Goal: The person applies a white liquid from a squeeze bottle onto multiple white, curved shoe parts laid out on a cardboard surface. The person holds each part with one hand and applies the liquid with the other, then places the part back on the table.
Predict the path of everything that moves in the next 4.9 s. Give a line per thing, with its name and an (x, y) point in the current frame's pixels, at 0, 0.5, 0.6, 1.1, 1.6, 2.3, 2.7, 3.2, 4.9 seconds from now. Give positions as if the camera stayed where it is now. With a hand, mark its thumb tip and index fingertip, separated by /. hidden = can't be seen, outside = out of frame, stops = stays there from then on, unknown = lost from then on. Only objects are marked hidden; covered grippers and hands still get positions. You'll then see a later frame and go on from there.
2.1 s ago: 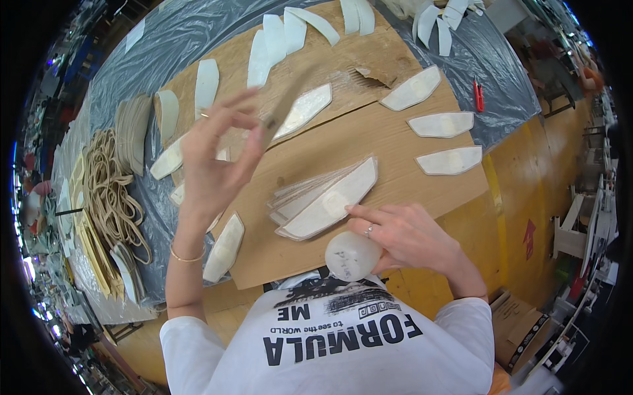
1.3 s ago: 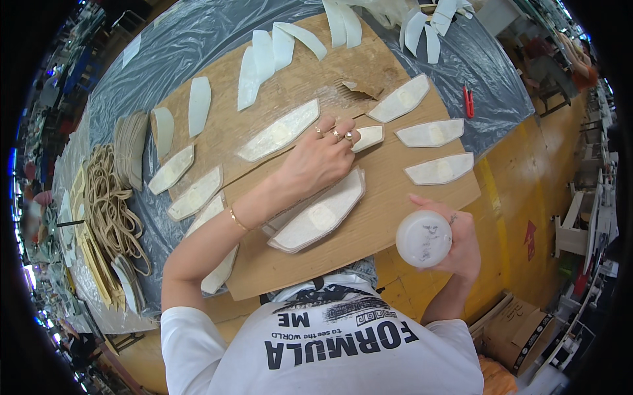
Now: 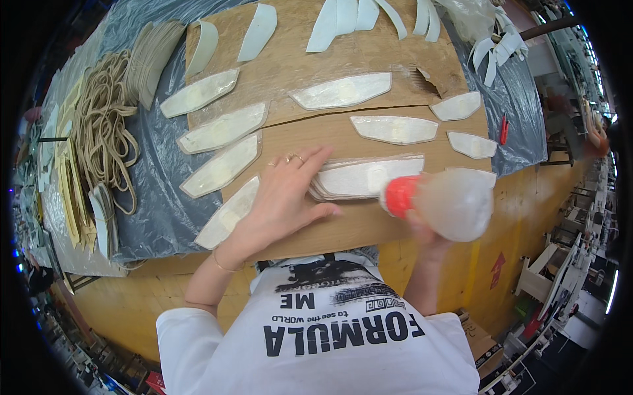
translucent squeeze bottle with red band: (438, 202) (405, 191) (395, 184) (389, 175) (372, 203) (368, 211) (387, 184) (382, 192) (407, 156)
white curved shoe part: (370, 178) (370, 178) (370, 178) (343, 180) (397, 167) (396, 168) (346, 182) (333, 187) (348, 192)
left hand: (336, 213)/(333, 147) (312, 185)/(316, 164) (315, 186)/(319, 171) (319, 183)/(315, 179) (319, 187)/(324, 182) (321, 186)/(325, 182) (322, 190)/(326, 187) (322, 190)/(327, 189) (303, 198)/(306, 198)
right hand: (390, 212)/(432, 176) (356, 207)/(397, 170) (347, 201)/(388, 164) (355, 184)/(386, 155) (347, 191)/(364, 167) (335, 207)/(359, 181) (346, 197)/(391, 160) (339, 210)/(388, 165) (363, 178)/(404, 144)

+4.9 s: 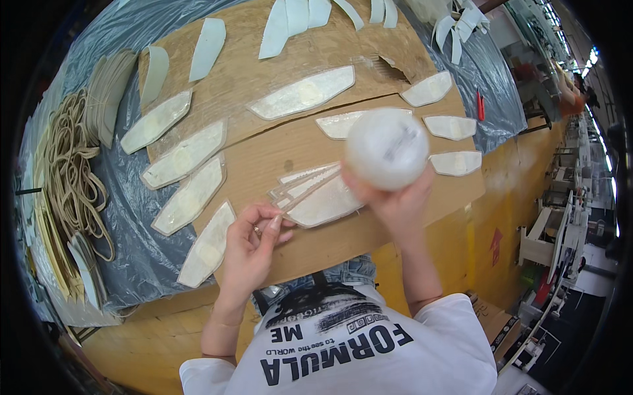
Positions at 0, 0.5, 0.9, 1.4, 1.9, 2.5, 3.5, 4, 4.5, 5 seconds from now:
translucent squeeze bottle with red band: (385, 151) (360, 138) (425, 116) (396, 116) (364, 220) (431, 160) (442, 125) (431, 153) (463, 170) (309, 256)
white curved shoe part: (328, 201) (327, 201) (345, 189) (339, 190) (351, 174) (346, 188) (344, 185) (341, 185) (352, 184) (355, 177)
right hand: (341, 184)/(379, 139) (336, 168)/(365, 128) (403, 124)/(423, 114) (369, 134)/(393, 108) (346, 226)/(356, 178) (391, 169)/(433, 139) (409, 134)/(435, 117) (390, 159)/(428, 135) (435, 152)/(485, 147) (313, 243)/(315, 215)

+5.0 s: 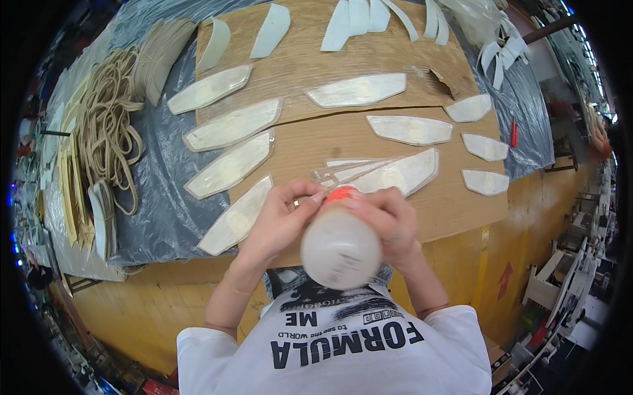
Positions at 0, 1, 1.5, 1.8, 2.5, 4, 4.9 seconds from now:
translucent squeeze bottle with red band: (341, 240) (463, 138) (492, 144) (478, 208) (367, 240) (447, 239) (499, 223)
white curved shoe part: (394, 176) (377, 182) (377, 163) (382, 168) (396, 164) (484, 207) (464, 204)
left hand: (318, 196)/(325, 196) (317, 209)/(323, 202) (309, 168)/(316, 165) (323, 182)/(330, 180) (341, 172)/(349, 168) (351, 203)/(345, 191) (329, 214)/(322, 188)
right hand: (345, 230)/(356, 200) (435, 152)/(454, 124) (478, 147)/(479, 132) (475, 243)/(455, 168) (377, 267)/(372, 203) (436, 255)/(449, 228) (511, 253)/(496, 193)

